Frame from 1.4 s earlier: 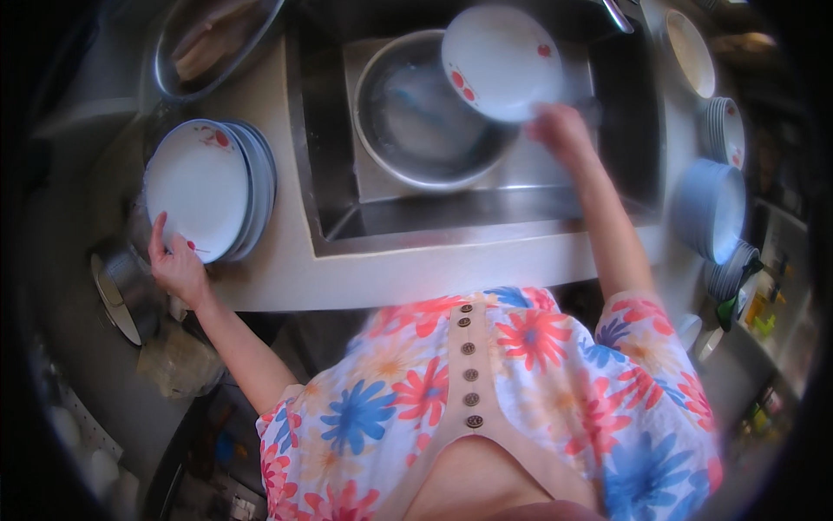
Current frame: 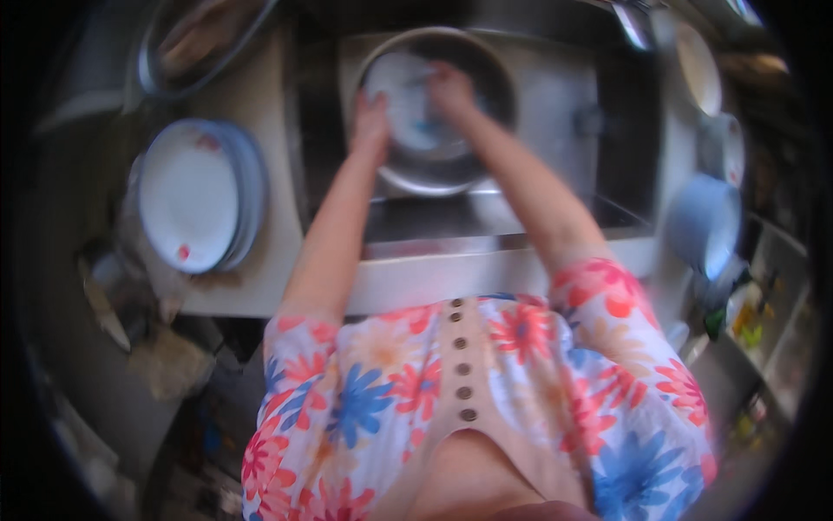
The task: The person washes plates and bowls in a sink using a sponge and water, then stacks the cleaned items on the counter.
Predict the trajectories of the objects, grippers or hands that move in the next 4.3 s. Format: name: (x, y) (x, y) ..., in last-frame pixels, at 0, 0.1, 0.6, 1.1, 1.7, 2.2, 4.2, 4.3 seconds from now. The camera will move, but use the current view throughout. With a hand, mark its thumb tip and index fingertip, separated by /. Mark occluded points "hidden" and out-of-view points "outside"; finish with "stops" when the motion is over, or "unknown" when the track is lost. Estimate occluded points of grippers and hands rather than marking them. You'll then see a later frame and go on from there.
white plate with red apple pattern: (405, 100) (397, 99) (418, 113) (425, 120) (423, 118) (415, 81) (365, 135) (335, 140)
blue and white dishcloth: (436, 115) (430, 112) (438, 121) (449, 137) (420, 131) (440, 108) hidden hidden
left hand: (387, 96)/(374, 93) (377, 91)/(371, 91) (390, 98)/(390, 99) (387, 101)/(394, 105) (386, 100)/(393, 102) (392, 88)/(416, 69) (275, 171)/(267, 128) (228, 191)/(222, 150)
right hand: (432, 79)/(427, 69) (419, 86)/(413, 76) (431, 103)/(431, 98) (439, 149)/(431, 140) (423, 150)/(417, 142) (448, 89)/(442, 80) (454, 188)/(430, 186) (422, 198)/(395, 197)

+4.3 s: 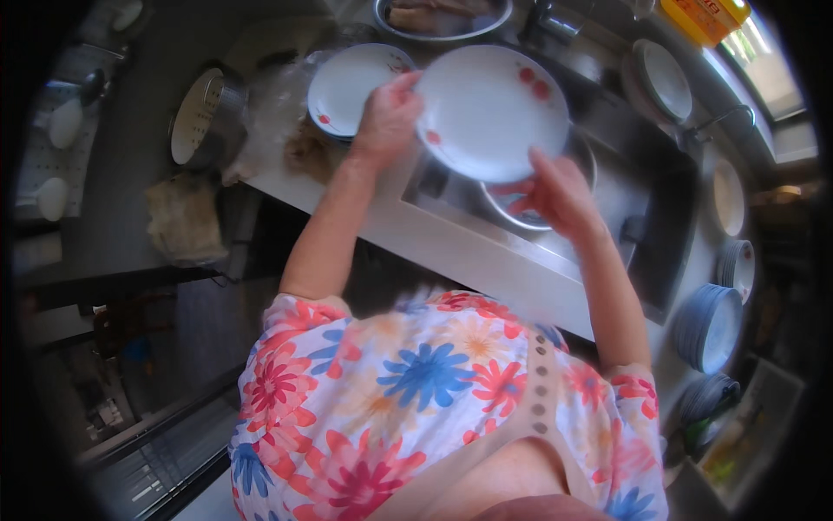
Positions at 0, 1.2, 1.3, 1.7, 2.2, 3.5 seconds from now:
white plate with red apple pattern: (491, 113) (363, 90) stops
blue and white dishcloth: hidden (530, 179) (525, 182) (521, 185) (516, 155) (495, 140)
round steel basin: (536, 189) (536, 189) (536, 189) (536, 189) (536, 189) (532, 169)
left hand: (413, 94)/(421, 76) (336, 89)/(339, 66) (402, 108)/(412, 89) (520, 164)/(521, 156) (517, 151)/(520, 152) (475, 123)/(480, 131)
right hand: (536, 152)/(510, 161) (555, 194)/(555, 178) (532, 196)/(531, 177) (527, 196)/(533, 194) (525, 154)/(525, 162) (485, 151)/(494, 144)

